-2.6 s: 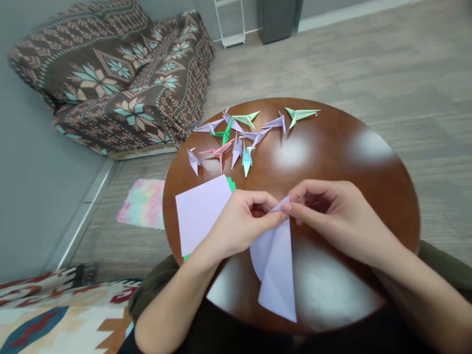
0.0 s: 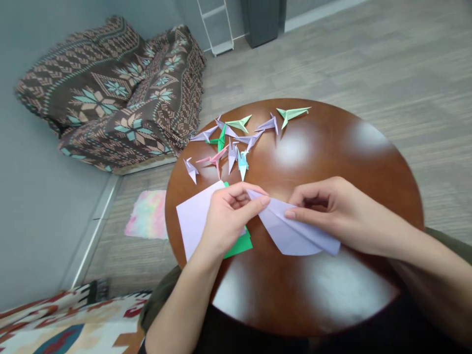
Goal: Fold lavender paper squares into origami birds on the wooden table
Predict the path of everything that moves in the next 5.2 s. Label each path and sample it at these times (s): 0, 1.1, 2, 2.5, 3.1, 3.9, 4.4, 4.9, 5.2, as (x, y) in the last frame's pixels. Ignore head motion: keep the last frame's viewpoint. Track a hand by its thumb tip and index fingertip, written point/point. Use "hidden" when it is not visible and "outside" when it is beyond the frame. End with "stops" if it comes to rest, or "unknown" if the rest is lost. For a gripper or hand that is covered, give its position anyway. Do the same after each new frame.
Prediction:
folded lavender paper: (295, 227) (299, 227) (303, 240) (303, 242) (302, 237) (308, 243) (317, 243) (322, 236) (310, 232)
left hand: (272, 202)/(266, 198) (281, 208)/(267, 200) (295, 237)/(287, 231) (291, 241)/(282, 221) (287, 234)/(280, 216) (275, 238)/(276, 214) (262, 230)/(264, 207) (263, 214)/(265, 207) (286, 225)/(276, 220)
right hand: (279, 220)/(292, 229) (284, 219)/(297, 228) (288, 228)/(301, 245) (289, 234)/(300, 243) (289, 226)/(298, 239) (293, 234)/(308, 246) (302, 235)/(320, 248) (307, 226)/(331, 243) (296, 230)/(314, 239)

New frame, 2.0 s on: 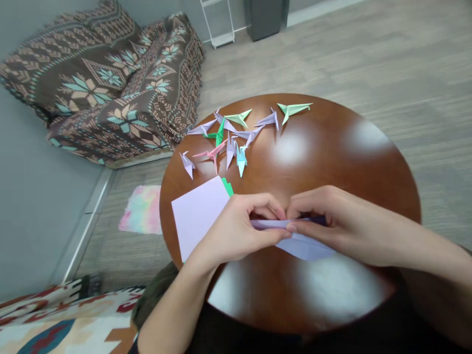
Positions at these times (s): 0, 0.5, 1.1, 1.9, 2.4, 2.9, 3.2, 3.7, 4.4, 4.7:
folded lavender paper: (302, 239) (301, 240) (301, 236) (307, 242) (316, 242) (322, 235) (309, 231) (289, 221) (306, 238) (303, 237)
left hand: (293, 235)/(285, 229) (289, 240)/(281, 218) (285, 232)/(279, 214) (273, 236)/(275, 211) (260, 228)/(262, 204) (262, 211)/(263, 204) (285, 223)/(275, 217) (280, 210)/(266, 196) (266, 194)/(263, 200) (259, 188)/(260, 195)
right hand: (286, 226)/(300, 244) (288, 232)/(299, 241) (288, 224)/(296, 237) (292, 232)/(306, 244) (301, 233)/(319, 246) (307, 225)/(330, 242) (295, 228)/(313, 238) (278, 216)/(293, 222) (285, 214)/(290, 225) (280, 215)/(289, 226)

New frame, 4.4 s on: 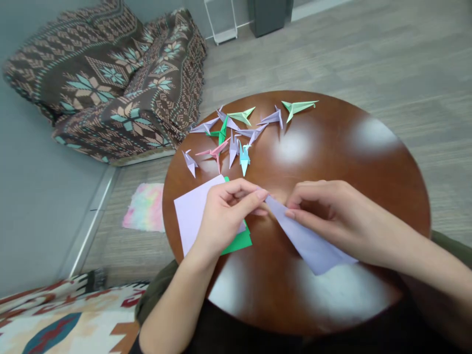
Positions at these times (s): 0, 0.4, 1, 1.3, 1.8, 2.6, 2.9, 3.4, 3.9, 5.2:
folded lavender paper: (311, 239) (308, 238) (291, 244) (301, 250) (316, 253) (312, 259) (318, 272) (320, 265) (281, 194) (265, 187)
left hand: (270, 194)/(267, 199) (263, 187)/(264, 195) (289, 219)/(273, 221) (286, 232)/(274, 229) (283, 238)/(280, 239) (285, 240)/(276, 239) (279, 234)/(274, 232) (267, 202)/(265, 210) (263, 186)/(258, 189) (252, 178)/(218, 143)
right hand: (289, 214)/(294, 225) (285, 214)/(294, 226) (279, 218)/(290, 226) (279, 218)/(292, 226) (282, 217)/(294, 224) (280, 225)/(292, 232) (282, 234)/(297, 245) (285, 231)/(299, 240) (292, 188)/(291, 188) (297, 195)/(296, 186)

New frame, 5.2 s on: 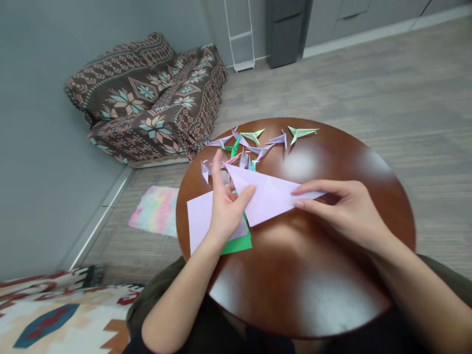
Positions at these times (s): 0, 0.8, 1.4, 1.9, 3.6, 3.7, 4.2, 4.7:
folded lavender paper: (267, 195) (269, 188) (268, 189) (269, 194) (275, 198) (274, 205) (272, 223) (274, 222)
left hand: (258, 186)/(233, 157) (276, 215)/(261, 171) (273, 202)/(265, 186) (278, 205)/(266, 195) (269, 193)/(246, 173) (283, 213)/(268, 185) (277, 221)/(267, 224) (285, 216)/(271, 219)
right hand: (293, 204)/(293, 196) (292, 201)/(295, 188) (290, 204)/(292, 191) (293, 205)/(284, 192) (295, 197)/(300, 202) (291, 205)/(295, 210) (291, 217)/(297, 222) (285, 216)/(286, 203)

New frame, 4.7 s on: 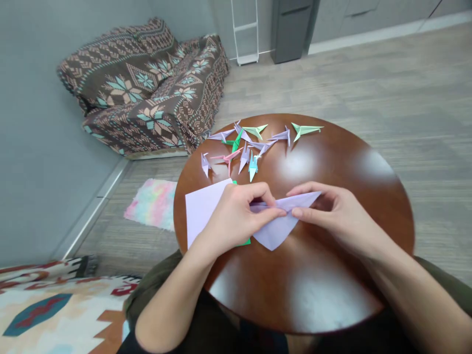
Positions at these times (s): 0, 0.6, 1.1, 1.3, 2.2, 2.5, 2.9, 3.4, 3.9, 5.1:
folded lavender paper: (276, 218) (281, 216) (274, 214) (274, 215) (267, 219) (269, 219) (265, 219) (262, 222) (263, 221) (269, 224)
left hand: (288, 212)/(273, 215) (290, 206)/(286, 207) (282, 204)/(278, 205) (285, 204)/(279, 205) (277, 212)/(272, 209) (282, 207)/(276, 203) (278, 210)/(273, 207) (275, 210)/(271, 208) (276, 210)/(273, 207) (277, 216)/(276, 213)
right hand: (288, 212)/(289, 200) (292, 207)/(294, 210) (306, 186)/(305, 191) (297, 197)/(296, 199) (287, 207)/(292, 212) (294, 200)/(296, 199) (289, 204)/(290, 206) (289, 201)/(291, 205) (292, 203)/(293, 206) (289, 207)/(295, 212)

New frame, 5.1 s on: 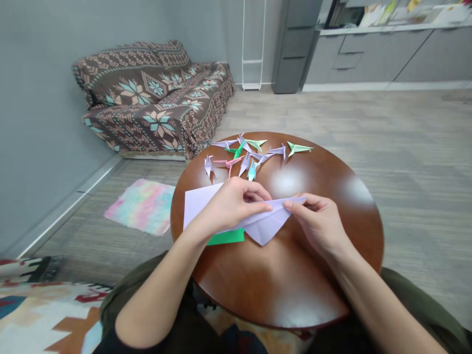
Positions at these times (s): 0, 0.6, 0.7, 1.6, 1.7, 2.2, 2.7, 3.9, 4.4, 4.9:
folded lavender paper: (265, 217) (269, 213) (275, 219) (277, 242) (278, 243) (277, 243) (278, 249) (279, 236) (279, 238) (275, 241)
left hand: (273, 209)/(271, 208) (276, 205)/(270, 203) (286, 206)/(276, 203) (294, 208)/(282, 211) (293, 207)/(282, 210) (288, 197)/(280, 202) (282, 190)/(274, 194) (287, 208)/(277, 214) (287, 209)/(277, 216) (285, 199)/(274, 207)
right hand: (283, 203)/(287, 209) (291, 195)/(289, 198) (282, 203)/(278, 204) (275, 218)/(271, 223) (274, 218)/(270, 223) (274, 218)/(273, 225) (271, 223)/(276, 231) (274, 216)/(271, 222) (274, 217)/(269, 220) (270, 222)/(269, 228)

